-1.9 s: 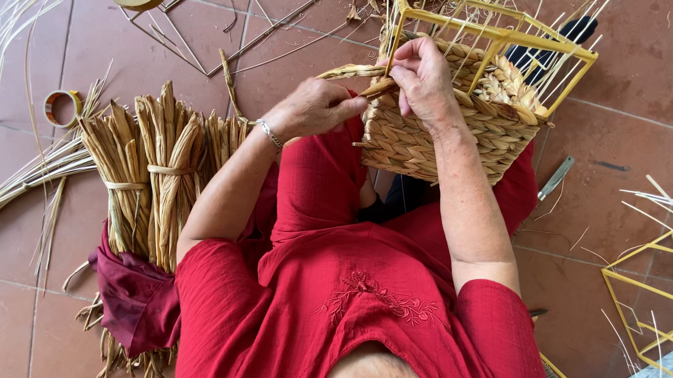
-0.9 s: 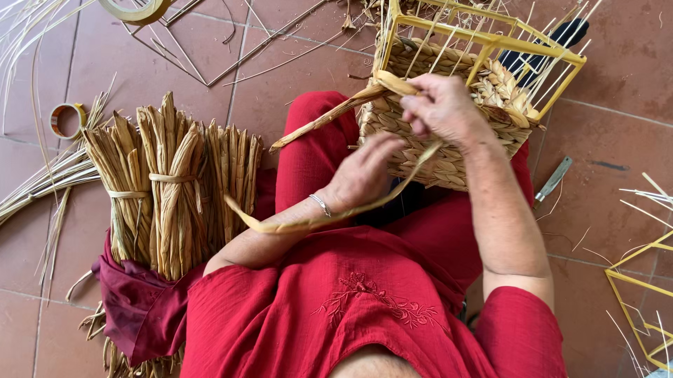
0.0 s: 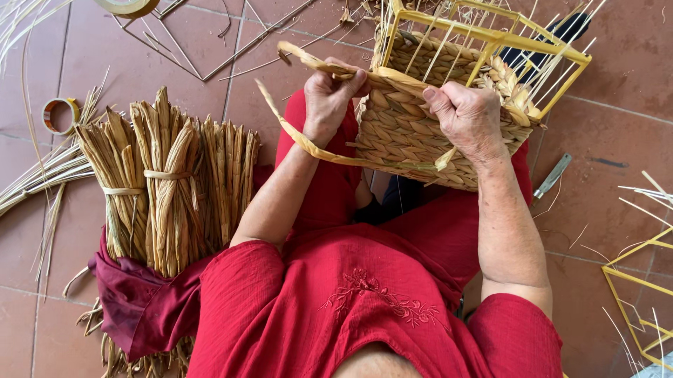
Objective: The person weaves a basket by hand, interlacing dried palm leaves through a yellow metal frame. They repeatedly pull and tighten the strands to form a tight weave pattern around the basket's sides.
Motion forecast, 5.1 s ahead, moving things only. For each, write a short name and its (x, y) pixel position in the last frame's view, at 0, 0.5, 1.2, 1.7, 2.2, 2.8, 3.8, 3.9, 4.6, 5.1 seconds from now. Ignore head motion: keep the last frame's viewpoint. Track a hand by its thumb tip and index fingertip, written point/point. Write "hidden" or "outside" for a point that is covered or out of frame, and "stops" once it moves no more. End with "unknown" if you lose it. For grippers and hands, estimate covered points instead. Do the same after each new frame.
woven basket with yellow metal frame: (461, 103) (462, 99) (459, 95) (461, 96) (463, 101) (466, 104) (472, 101) stops
long yellowish dried leaf strand: (336, 159) (322, 132) (328, 157) (330, 164) (339, 173) (340, 187) (393, 157) (401, 158) (486, 178) (572, 154)
tan dried leaf strand: (321, 65) (339, 15) (367, 27) (414, 40) (543, 125) (498, 107) (495, 96) (504, 96) (486, 113) (492, 106)
left hand: (360, 73)/(358, 73) (374, 53)/(371, 40) (382, 62)/(392, 63) (387, 62)/(388, 61) (390, 53)/(380, 42) (398, 74)/(396, 60) (423, 67)/(422, 53) (419, 89)/(414, 66) (422, 59)/(426, 5) (433, 58)/(436, 57)
right hand: (425, 89)/(435, 108) (398, 141)/(411, 138) (398, 51)/(409, 42) (419, 68)/(424, 43) (595, 124)/(571, 116) (400, 135)/(408, 136) (479, 70)/(492, 68) (460, 78)/(475, 71) (496, 133)/(507, 143) (437, 138)/(472, 114)

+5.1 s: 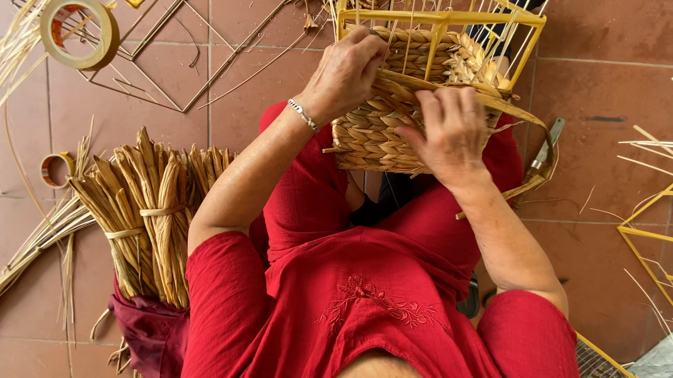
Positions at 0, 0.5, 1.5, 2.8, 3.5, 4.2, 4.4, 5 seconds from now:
left hand: (373, 53)/(377, 52) (389, 115)/(383, 91) (393, 59)/(403, 18) (403, 77)/(398, 74) (408, 67)/(418, 18) (410, 60)/(401, 43) (409, 61)/(401, 64) (417, 68)/(425, 55)
right hand: (399, 129)/(426, 99) (411, 61)/(414, 66) (403, 115)/(431, 98) (423, 86)/(449, 84) (455, 136)/(474, 113) (440, 58)/(434, 59) (434, 49)/(429, 43) (462, 59)/(455, 40)

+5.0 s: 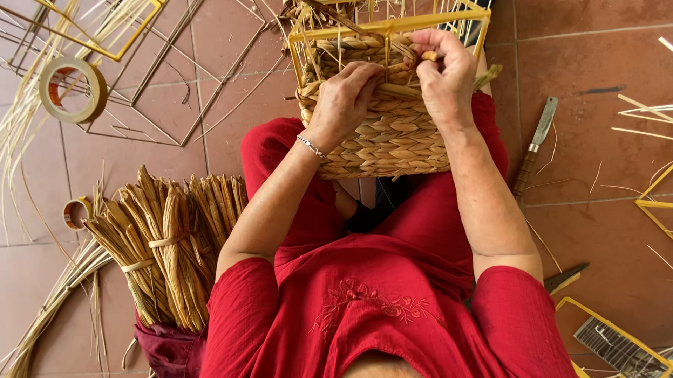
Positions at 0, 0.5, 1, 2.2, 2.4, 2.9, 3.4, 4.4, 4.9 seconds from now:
left hand: (378, 75)/(384, 61) (390, 83)/(390, 82) (396, 85)/(379, 92) (396, 101)/(416, 73) (412, 114)/(405, 96) (395, 86)/(398, 89) (403, 66)/(416, 33) (431, 92)/(438, 69) (422, 78)/(415, 74)
right hand: (424, 58)/(413, 42) (424, 75)/(419, 71) (457, 93)/(456, 91) (443, 77)/(457, 83) (437, 59)/(451, 66) (427, 82)/(453, 75) (512, 105)/(538, 97) (451, 85)/(448, 78) (445, 90)/(462, 92)

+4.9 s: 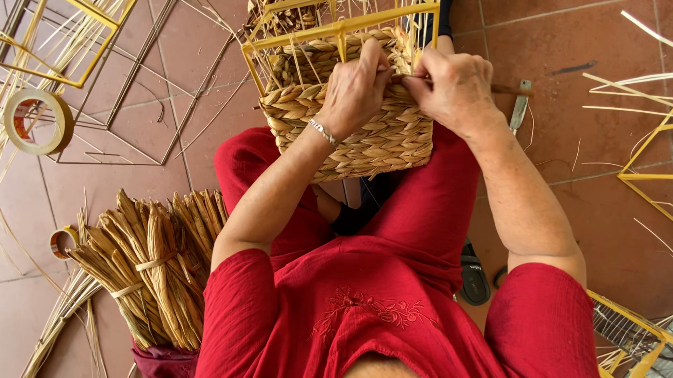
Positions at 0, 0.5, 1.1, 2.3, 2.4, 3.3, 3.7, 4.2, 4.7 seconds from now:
woven basket with yellow metal frame: (345, 91) (355, 90) (348, 100) (342, 117) (342, 117) (355, 90) (355, 87) (355, 89) (349, 89)
long thin brown dried leaf strand: hidden hidden hidden (180, 213) (217, 189) (521, 164) (513, 123) (518, 115) (469, 109)
left hand: (383, 69)/(375, 65) (305, 88)/(292, 75) (258, 84)/(256, 84) (189, 228)/(183, 231) (220, 219)/(211, 221) (400, 88)/(404, 63) (393, 103)/(396, 98) (407, 69)/(406, 59) (413, 73)/(417, 71)
right hand: (407, 77)/(423, 77) (422, 70)/(438, 75) (425, 89)/(435, 99) (468, 118)/(468, 120) (416, 138)/(417, 134) (615, 70)/(628, 77) (422, 86)/(437, 85) (438, 97)/(451, 89) (468, 114)/(477, 108)

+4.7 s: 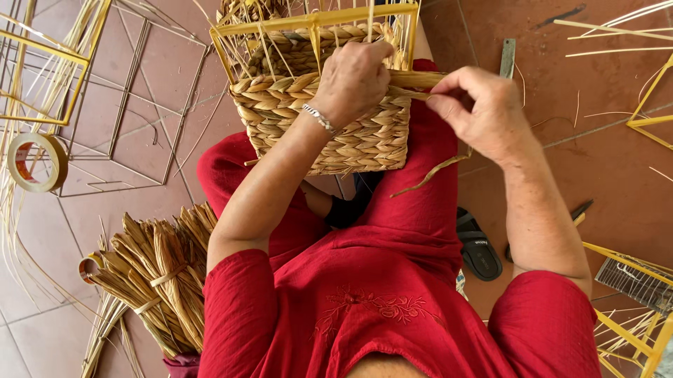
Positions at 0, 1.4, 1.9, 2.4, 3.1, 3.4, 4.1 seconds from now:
long thin brown dried leaf strand: (436, 94) (423, 112) (432, 110) (455, 19) (407, 3) (418, 28) (467, 44)
left hand: (375, 65)/(379, 63) (374, 84)/(375, 79) (387, 66)/(402, 41) (397, 69)/(398, 57) (404, 73)/(392, 80) (389, 61)/(393, 55) (410, 63)/(388, 81)
right hand: (433, 102)/(442, 94) (402, 76)/(423, 72) (426, 124)/(444, 107) (459, 52)/(464, 47) (414, 43)/(410, 22) (440, 58)/(446, 45) (484, 65)/(476, 64)

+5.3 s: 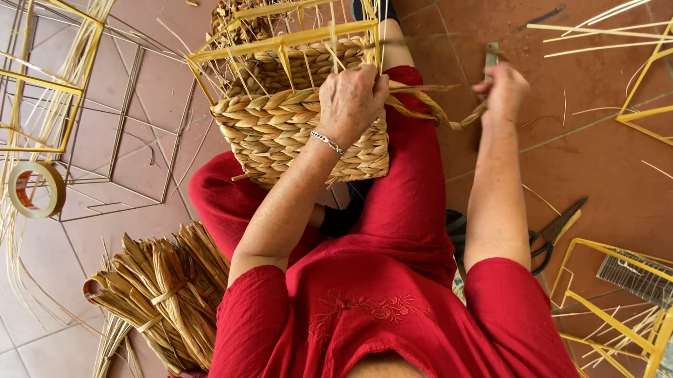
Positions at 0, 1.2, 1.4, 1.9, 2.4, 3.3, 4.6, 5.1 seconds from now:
woven basket with yellow metal frame: (297, 97) (275, 113) (273, 118) (276, 125) (269, 128) (269, 123) (278, 121) (277, 117)
long thin brown dried leaf strand: (454, 123) (395, 117) (346, 131) (315, 150) (308, 144) (306, 134) (317, 147) (319, 118)
left hand: (381, 73)/(367, 88) (204, 139)/(205, 144) (205, 144)/(202, 150) (210, 141)/(211, 144) (214, 132)/(218, 136) (223, 146)/(226, 137) (230, 142)/(219, 141) (232, 123)/(191, 97)
right hand: (498, 63)/(490, 67) (486, 70)/(466, 95) (372, 108)/(390, 98) (339, 115)/(344, 95) (223, 204)/(200, 171) (222, 124)/(222, 124) (248, 127)/(272, 118) (331, 113)/(351, 112)

